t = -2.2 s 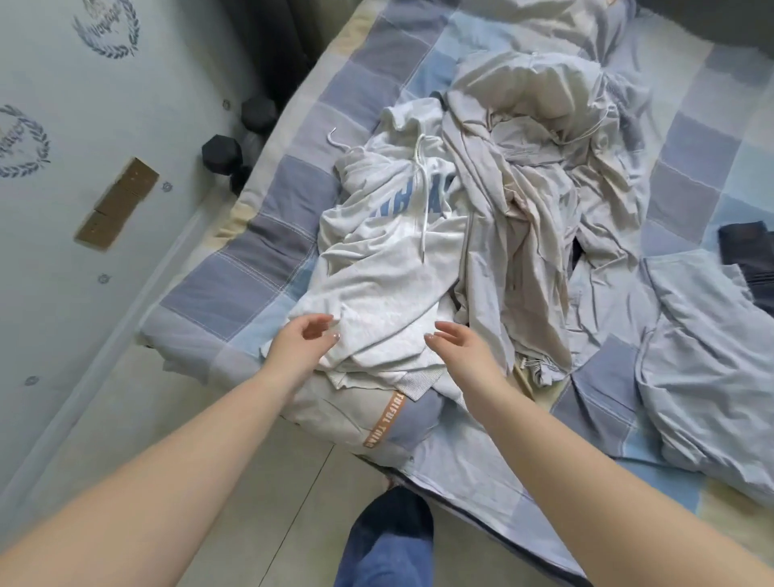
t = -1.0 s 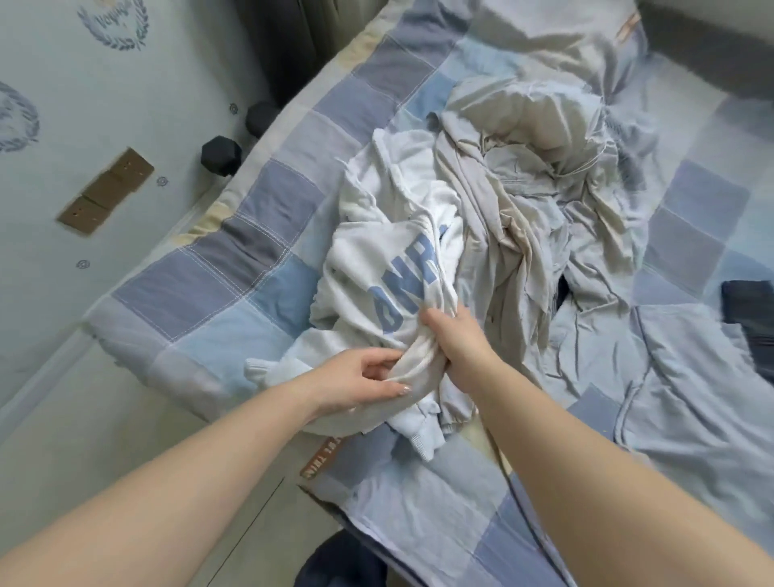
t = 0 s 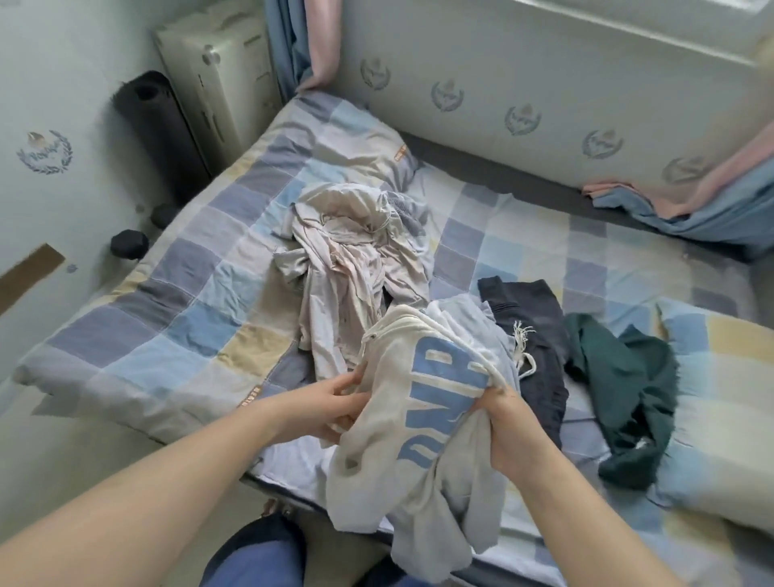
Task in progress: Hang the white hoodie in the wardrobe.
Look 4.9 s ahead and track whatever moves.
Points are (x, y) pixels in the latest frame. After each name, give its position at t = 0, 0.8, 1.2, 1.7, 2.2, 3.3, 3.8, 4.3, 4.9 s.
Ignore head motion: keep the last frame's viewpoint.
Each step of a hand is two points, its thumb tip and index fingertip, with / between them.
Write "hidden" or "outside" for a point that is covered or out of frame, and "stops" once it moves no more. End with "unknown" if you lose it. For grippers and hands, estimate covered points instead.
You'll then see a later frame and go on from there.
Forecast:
white hoodie with blue letters: (421, 424) outside hidden hidden hidden hidden hidden hidden hidden
left hand: (381, 397)/(382, 380) (433, 531)/(408, 484) unknown
right hand: (453, 402)/(435, 373) outside outside unknown

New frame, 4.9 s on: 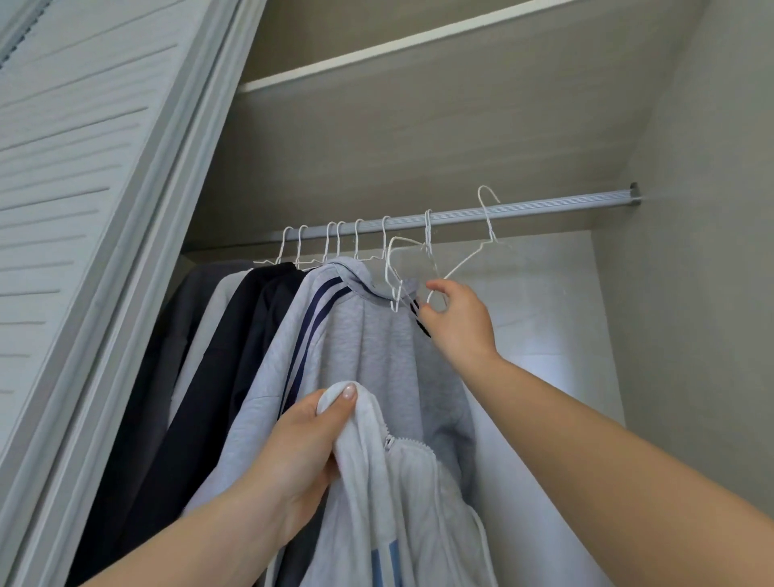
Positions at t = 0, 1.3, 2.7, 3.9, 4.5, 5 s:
left hand: (354, 387)/(372, 403) outside unknown

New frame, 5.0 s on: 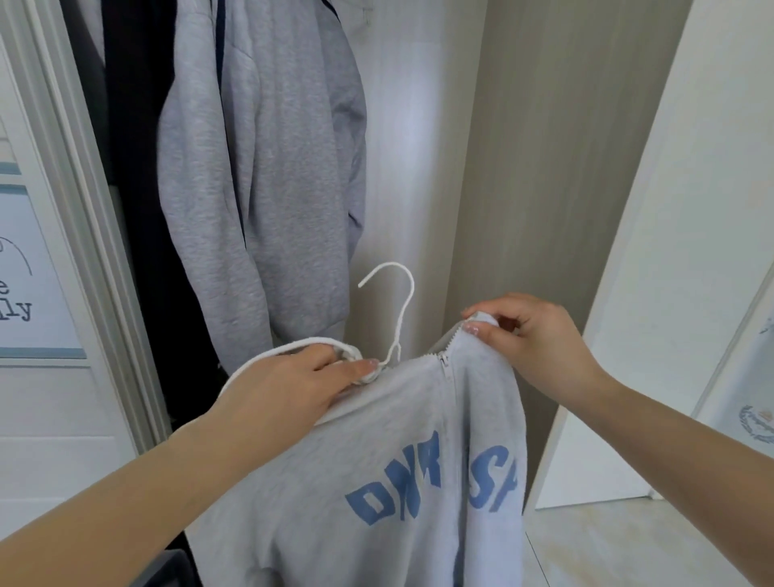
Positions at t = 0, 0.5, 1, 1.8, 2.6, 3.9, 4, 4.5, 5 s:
white hoodie with blue letters: (387, 484) (352, 456) (383, 418) (382, 193) (330, 105) (290, 52) (292, 45) (318, 42) (305, 79)
white wire hanger: (394, 349) (346, 295) (401, 269) (414, 54) (342, 12) outside outside outside outside
left hand: (335, 389)/(369, 368) (280, 320)/(304, 283) (309, 288)/(315, 262) (329, 94)/(338, 78) outside outside outside outside outside
right hand: (468, 325)/(459, 320) (450, 349)/(439, 331) (424, 311)/(421, 310) (386, 117)/(380, 114) (309, 81)/(321, 53) outside outside outside outside

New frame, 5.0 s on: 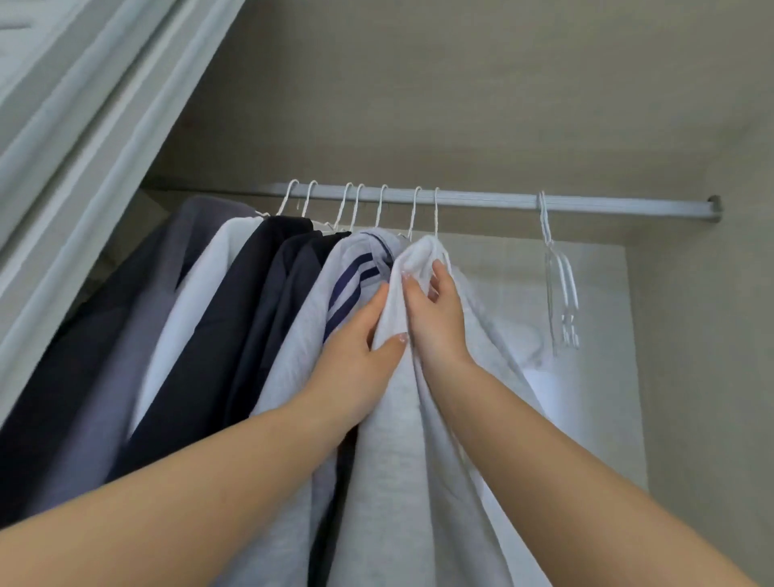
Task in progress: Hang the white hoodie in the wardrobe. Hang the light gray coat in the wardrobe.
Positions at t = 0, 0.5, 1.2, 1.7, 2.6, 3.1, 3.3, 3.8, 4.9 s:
white hoodie with blue letters: (411, 448) (448, 511) stops
left hand: (402, 327)/(404, 269) outside unknown
right hand: (403, 269)/(429, 260) outside unknown

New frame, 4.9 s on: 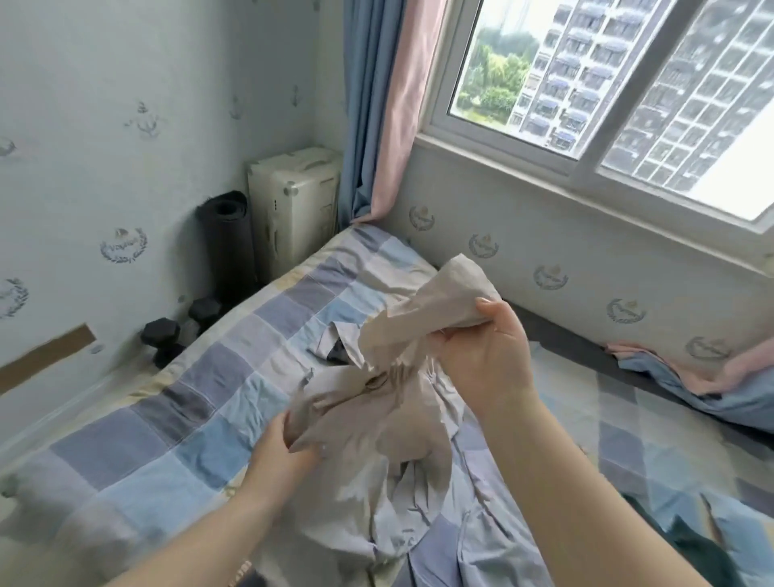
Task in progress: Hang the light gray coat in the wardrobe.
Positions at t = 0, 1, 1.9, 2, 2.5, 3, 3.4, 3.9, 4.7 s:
light gray zip coat: (375, 436) (529, 498) hidden hidden hidden hidden hidden hidden hidden
left hand: (333, 447)/(310, 410) (631, 237)/(682, 284) unknown
right hand: (468, 296)/(462, 276) outside/(752, 314) unknown

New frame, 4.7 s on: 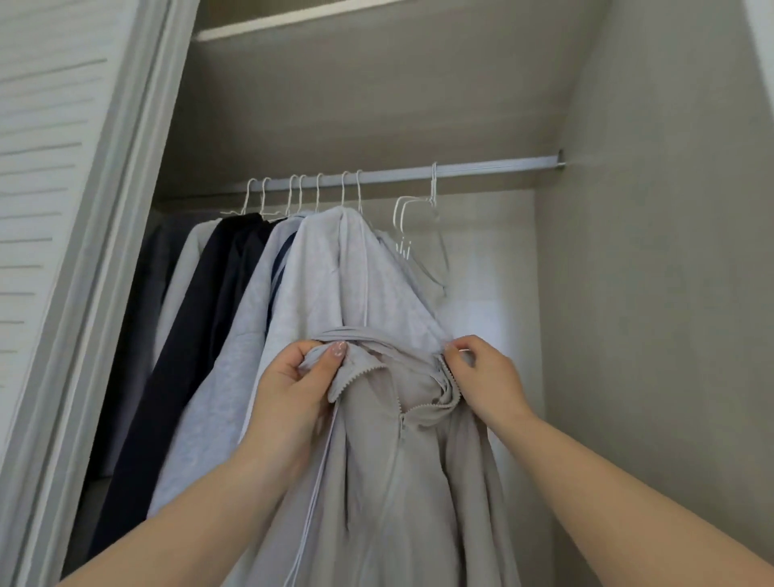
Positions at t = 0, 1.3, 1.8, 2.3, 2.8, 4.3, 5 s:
light gray zip coat: (393, 472) (382, 387) (384, 402) (392, 461) outside hidden hidden
white wire hanger: (426, 228) (409, 223) (412, 211) (416, 235) (469, 454) hidden hidden
left hand: (341, 345)/(344, 358) (368, 302)/(372, 312) (368, 312)/(375, 322) (392, 367)/(390, 369) (413, 501)/(398, 513) outside outside
right hand: (444, 343)/(444, 350) (426, 217)/(428, 221) (445, 197)/(444, 199) (466, 256)/(465, 258) (589, 406)/(559, 406) unknown

